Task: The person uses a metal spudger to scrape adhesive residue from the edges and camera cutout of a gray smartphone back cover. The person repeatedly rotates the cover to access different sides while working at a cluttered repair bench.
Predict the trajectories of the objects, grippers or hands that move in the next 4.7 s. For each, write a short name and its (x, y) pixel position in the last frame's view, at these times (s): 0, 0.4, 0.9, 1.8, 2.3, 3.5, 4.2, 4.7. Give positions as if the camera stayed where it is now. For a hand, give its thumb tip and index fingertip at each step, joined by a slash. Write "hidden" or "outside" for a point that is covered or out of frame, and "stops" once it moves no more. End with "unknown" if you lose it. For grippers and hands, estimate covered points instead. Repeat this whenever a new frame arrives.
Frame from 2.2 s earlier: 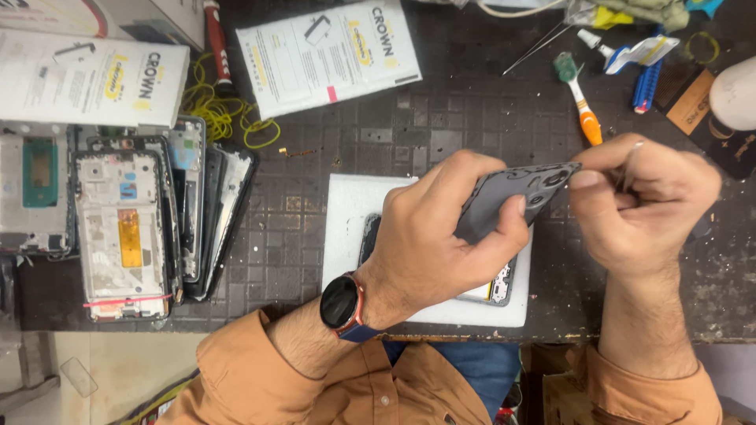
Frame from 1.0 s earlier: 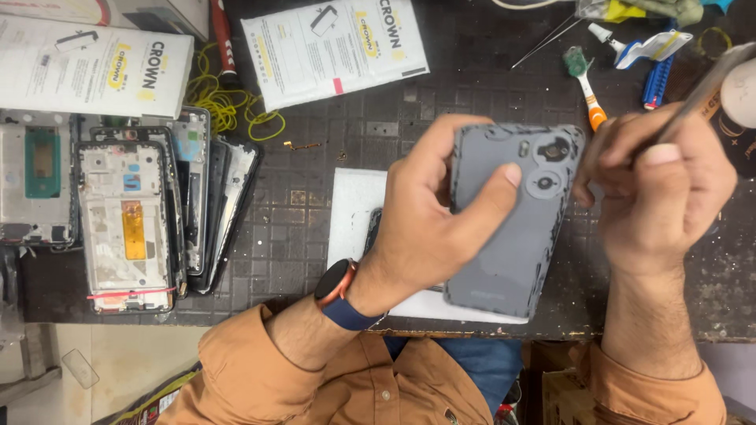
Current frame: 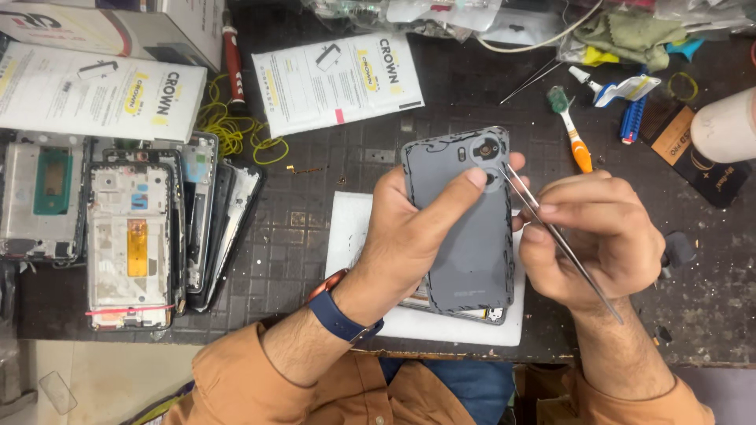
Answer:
gray and gold phone back cover: (463, 224) (470, 228) (479, 235) (478, 242) (479, 247) (496, 244) (479, 283) (399, 300)
metal tweezers: (561, 241) (571, 250) (555, 259) (584, 259) (640, 245) (620, 204) (635, 208) (634, 202)
left hand: (475, 174)/(504, 160) (491, 190)/(513, 179) (499, 201)/(516, 188) (501, 208)/(517, 200) (502, 204)/(503, 188) (518, 209)/(519, 209) (485, 192)/(507, 231) (429, 160)/(420, 275)
right hand: (529, 211)/(563, 203) (536, 217)/(575, 216) (531, 210)/(558, 225) (543, 231)/(580, 225) (720, 244)/(625, 216) (571, 227)/(557, 229) (612, 230)/(563, 225) (634, 223)/(593, 223)

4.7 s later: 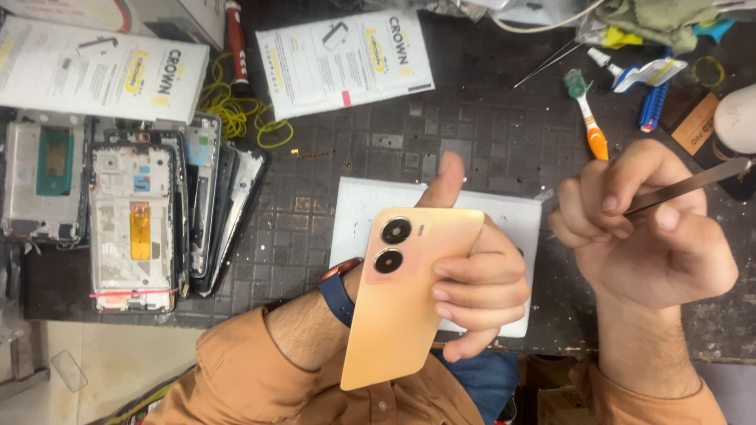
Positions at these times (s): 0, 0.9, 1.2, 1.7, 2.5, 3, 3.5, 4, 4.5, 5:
gray and gold phone back cover: (408, 293) (459, 186) (462, 171) (469, 148) (585, 89) (562, 97) (514, 134) (548, 127) (534, 143) (540, 142)
metal tweezers: (673, 191) (598, 238) (583, 186) (596, 155) (666, 161) (721, 166) (681, 183) (714, 236) (698, 238) (694, 231)
left hand: (442, 142)/(431, 267) (347, 108)/(424, 75) (339, 104)/(423, 56) (456, 124)/(537, 105) (527, 191)/(523, 177) (507, 159)/(505, 171) (414, 116)/(431, 131) (437, 111)/(454, 115) (443, 125)/(446, 137) (428, 119)/(442, 122)
right hand: (672, 215)/(623, 212) (527, 241)/(541, 209) (532, 197)/(537, 172) (575, 181)/(556, 188) (666, 175)/(643, 176) (667, 173)/(645, 182) (632, 185)/(612, 182) (655, 215)/(657, 182) (648, 203)/(648, 184) (650, 201)/(652, 184)

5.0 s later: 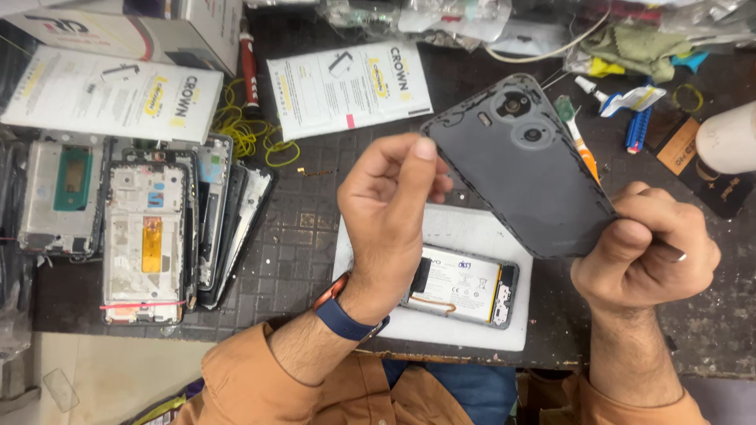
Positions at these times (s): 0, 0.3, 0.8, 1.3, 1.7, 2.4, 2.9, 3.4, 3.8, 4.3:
gray and gold phone back cover: (526, 169) (524, 171) (514, 186) (521, 171) (525, 167) (519, 166) (522, 174) (513, 180) (528, 183) (515, 177)
metal tweezers: (664, 248) (658, 259) (635, 294) (657, 274) (663, 254) (660, 260) (652, 261) (655, 254) (708, 248) (679, 189)
left hand: (427, 148)/(439, 150) (429, 144)/(435, 140) (428, 149)/(434, 150) (429, 146)/(437, 146) (437, 150)/(437, 147) (392, 143)/(421, 145) (425, 140)/(430, 143) (419, 153)/(415, 152) (429, 197)/(442, 197) (515, 299)/(536, 235)
right hand: (624, 221)/(626, 208) (617, 221)/(622, 206) (605, 234)/(609, 224) (615, 219)/(619, 209) (622, 214)/(624, 203) (616, 218)/(622, 208) (611, 218)/(619, 208) (616, 215)/(619, 208) (663, 224)/(647, 211) (634, 189)/(607, 202)

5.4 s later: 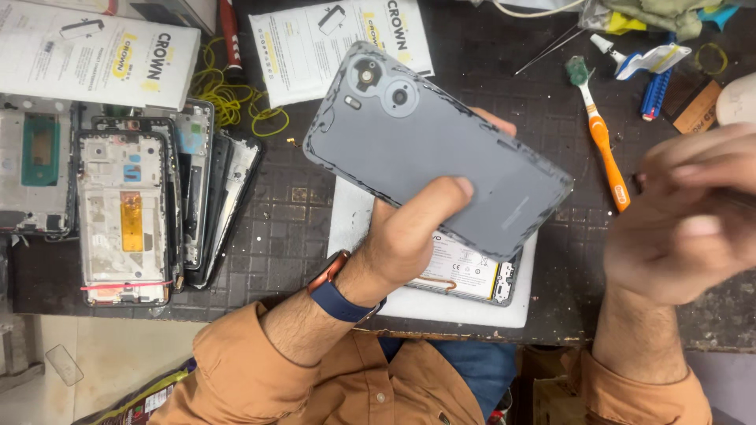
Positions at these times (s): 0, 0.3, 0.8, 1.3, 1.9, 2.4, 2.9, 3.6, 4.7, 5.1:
gray and gold phone back cover: (437, 153) (435, 152) (455, 163) (515, 268) (511, 227) (491, 221) (484, 224) (485, 231) (491, 223) (496, 229)
metal tweezers: (726, 195) (703, 152) (685, 120) (671, 117) (702, 117) (683, 151) (661, 165) (656, 176) (624, 237) (588, 255)
left hand: (458, 187)/(500, 146) (443, 199)/(509, 141) (472, 182)/(520, 155) (516, 282)/(565, 304) (491, 252)/(589, 144) (521, 168)/(550, 130) (514, 179)/(540, 145) (515, 182)/(544, 151) (519, 168)/(539, 128) (523, 180)/(542, 135)
right hand: (688, 207)/(682, 173) (711, 160)/(698, 166) (677, 123)/(722, 91) (661, 126)/(693, 105) (703, 129)/(722, 113) (661, 151)/(698, 139) (640, 166)/(675, 148) (617, 174)/(663, 156) (571, 193)/(631, 191) (547, 211)/(585, 211)

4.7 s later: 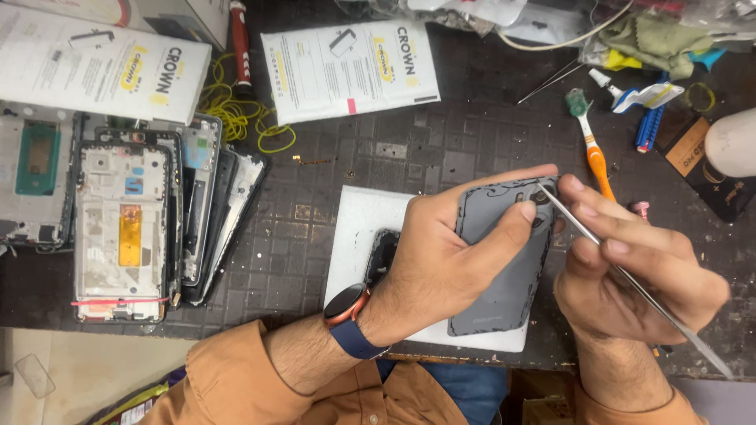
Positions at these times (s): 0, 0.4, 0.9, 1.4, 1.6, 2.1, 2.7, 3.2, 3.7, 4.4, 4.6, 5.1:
gray and gold phone back cover: (502, 260) (508, 267) (507, 263) (504, 262) (502, 259) (496, 259) (498, 257) (499, 252) (504, 262) (494, 236) (494, 230) (482, 247)
metal tweezers: (632, 280) (597, 296) (584, 293) (577, 291) (571, 269) (590, 286) (585, 284) (577, 283) (623, 273) (640, 307) (624, 292) (571, 281)
left hand: (532, 208)/(550, 170) (536, 220)/(554, 177) (534, 223)/(549, 190) (530, 227)/(548, 189) (535, 235)/(547, 193) (525, 221)/(540, 189) (525, 223)/(538, 175) (529, 225)/(539, 182) (534, 233)/(551, 193) (522, 245)/(520, 225) (520, 236)/(518, 213) (499, 242)/(514, 219)
right hand: (581, 234)/(638, 235) (556, 249)/(594, 252) (546, 247)/(583, 255) (539, 244)/(574, 255) (539, 227)/(572, 244) (545, 248)/(625, 253) (537, 229)/(581, 240) (531, 222)/(569, 243) (580, 248)/(628, 224) (539, 219)/(554, 205) (539, 220)/(548, 199) (528, 225)/(538, 208)

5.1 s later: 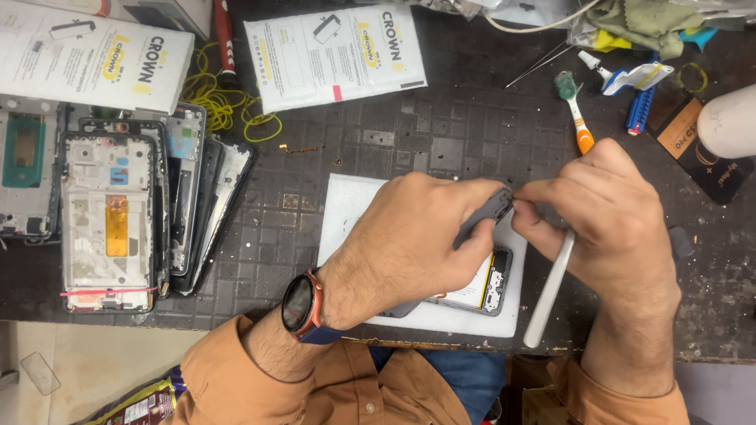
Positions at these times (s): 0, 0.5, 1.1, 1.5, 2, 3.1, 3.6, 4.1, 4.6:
gray and gold phone back cover: (469, 234) (460, 252) (466, 242) (469, 245) (471, 251) (489, 250) (499, 219) (501, 201) (483, 228)
metal tweezers: (559, 266) (559, 266) (584, 254) (579, 266) (535, 247) (679, 229) (688, 229) (663, 233) (654, 257)
left hand: (484, 228)/(499, 204) (504, 217)/(501, 207) (506, 210)/(512, 189) (510, 222)/(519, 195) (512, 217)/(516, 202) (502, 197)/(503, 166) (480, 162)/(484, 126) (471, 163)/(479, 129) (478, 166)/(489, 157)
right hand: (516, 210)/(525, 192) (519, 196)/(543, 189) (540, 187)/(550, 177) (541, 194)/(547, 183) (536, 195)/(556, 182) (684, 173)/(646, 179) (691, 164)/(653, 174) (663, 148)/(627, 180) (650, 153)/(629, 147)

